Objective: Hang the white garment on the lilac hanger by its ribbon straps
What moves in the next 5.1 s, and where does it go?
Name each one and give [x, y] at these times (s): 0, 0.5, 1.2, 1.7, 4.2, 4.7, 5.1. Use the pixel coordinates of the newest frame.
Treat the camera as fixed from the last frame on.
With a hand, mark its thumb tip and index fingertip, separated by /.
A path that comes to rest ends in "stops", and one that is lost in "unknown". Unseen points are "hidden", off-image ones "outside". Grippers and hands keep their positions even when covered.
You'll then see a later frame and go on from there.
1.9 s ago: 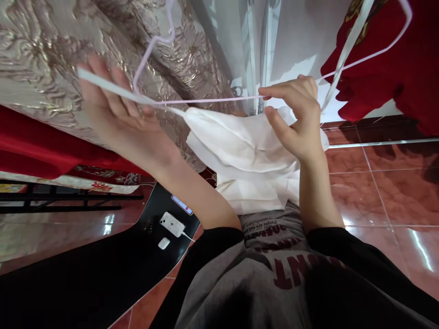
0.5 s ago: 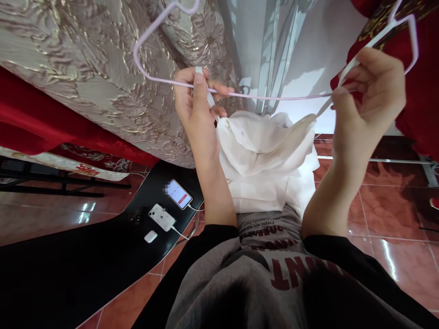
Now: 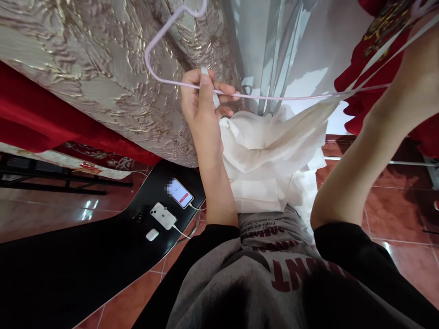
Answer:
left hand: [201, 76]/[211, 77] [214, 79]/[220, 79] [157, 48]/[165, 24] [180, 57]/[189, 59] [216, 75]/[236, 76] [216, 73]/[235, 77] [220, 76]/[240, 80]

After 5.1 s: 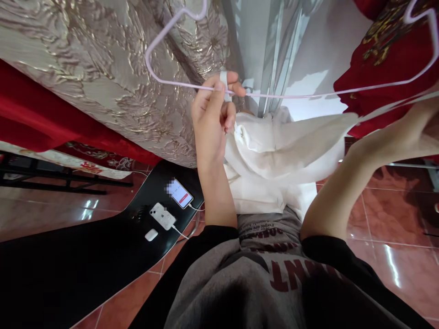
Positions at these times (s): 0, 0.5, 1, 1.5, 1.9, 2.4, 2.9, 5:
lilac plastic hanger: [288, 97] [284, 92] [290, 96] [289, 89] [286, 94] [298, 98] [297, 89] [295, 99]
white garment with ribbon straps: [274, 160] [263, 159] [266, 159] [272, 160] [279, 159] [276, 162] [269, 160] [275, 158]
left hand: [220, 79]/[238, 83] [163, 95]/[158, 75] unknown

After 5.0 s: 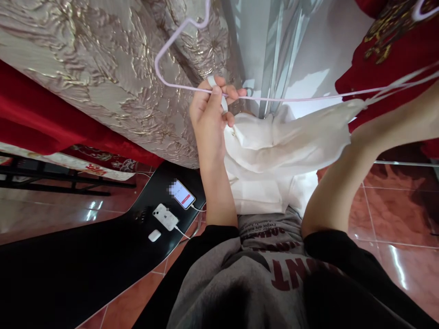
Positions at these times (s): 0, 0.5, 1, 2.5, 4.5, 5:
lilac plastic hanger: [295, 100] [294, 98] [294, 101] [290, 84] [297, 96] [292, 93]
white garment with ribbon straps: [276, 158] [268, 161] [267, 159] [270, 162] [277, 160] [271, 162]
left hand: [218, 83]/[223, 85] [203, 97]/[195, 80] [218, 46]/[215, 36] [203, 83]/[220, 78] [221, 84]/[222, 85] [230, 91]/[229, 92]

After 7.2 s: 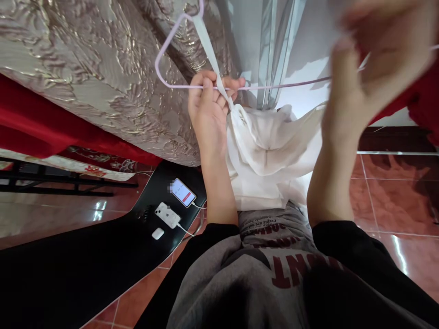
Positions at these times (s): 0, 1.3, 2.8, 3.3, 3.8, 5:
lilac plastic hanger: [288, 85] [279, 89] [281, 90] [292, 90] [300, 87] [280, 90]
white garment with ribbon straps: [273, 157] [269, 156] [275, 154] [276, 153] [280, 157] [259, 156]
left hand: [205, 77]/[214, 83] [210, 70]/[224, 70] [218, 72]/[226, 76] [216, 75]/[224, 75] [226, 76]/[232, 78] [175, 34]/[163, 2]

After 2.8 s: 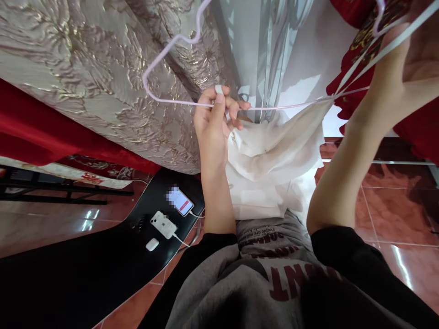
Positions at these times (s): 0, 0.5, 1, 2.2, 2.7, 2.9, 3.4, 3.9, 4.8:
lilac plastic hanger: [278, 108] [287, 109] [294, 106] [276, 107] [276, 102] [285, 103] [277, 97] [273, 106] [266, 107]
white garment with ribbon straps: [273, 164] [274, 164] [278, 168] [258, 166] [270, 167] [276, 166] [263, 167] [264, 166] [271, 168]
left hand: [221, 91]/[229, 96] [219, 93]/[227, 95] [228, 94]/[234, 97] [185, 61]/[177, 38] [197, 89]/[210, 94] [200, 91]/[213, 96] [213, 99]/[223, 99] [128, 31]/[196, 20] [217, 91]/[225, 91]
right hand: [401, 37]/outside outside outside/[410, 86] [303, 108]/[281, 114] [372, 100]/[415, 70] [404, 68]/[404, 52] [280, 105]/[278, 92] [276, 118]/[267, 106] [349, 90]/[345, 71]

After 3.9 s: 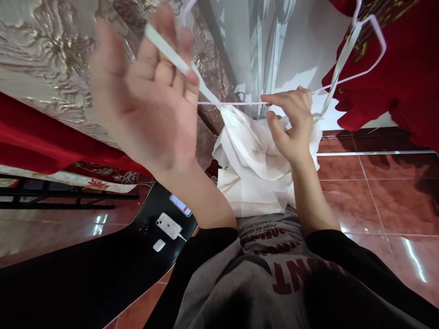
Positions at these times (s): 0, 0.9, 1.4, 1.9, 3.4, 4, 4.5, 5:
lilac plastic hanger: [264, 102] [257, 103] [273, 103] [279, 100] [257, 101] [279, 102] [267, 93] [258, 102]
white garment with ribbon straps: [257, 163] [266, 164] [267, 163] [270, 162] [261, 163] [271, 162] [261, 164] [258, 163]
left hand: [112, 40]/[173, 24] [207, 91]/[215, 90] [208, 91]/[216, 91] [216, 92]/[223, 92] [163, 84]/[140, 74] [209, 93]/[215, 96] [220, 101]/[229, 99] unknown
right hand: [268, 114]/[259, 102] [339, 80]/[334, 61] [352, 25]/outside unknown

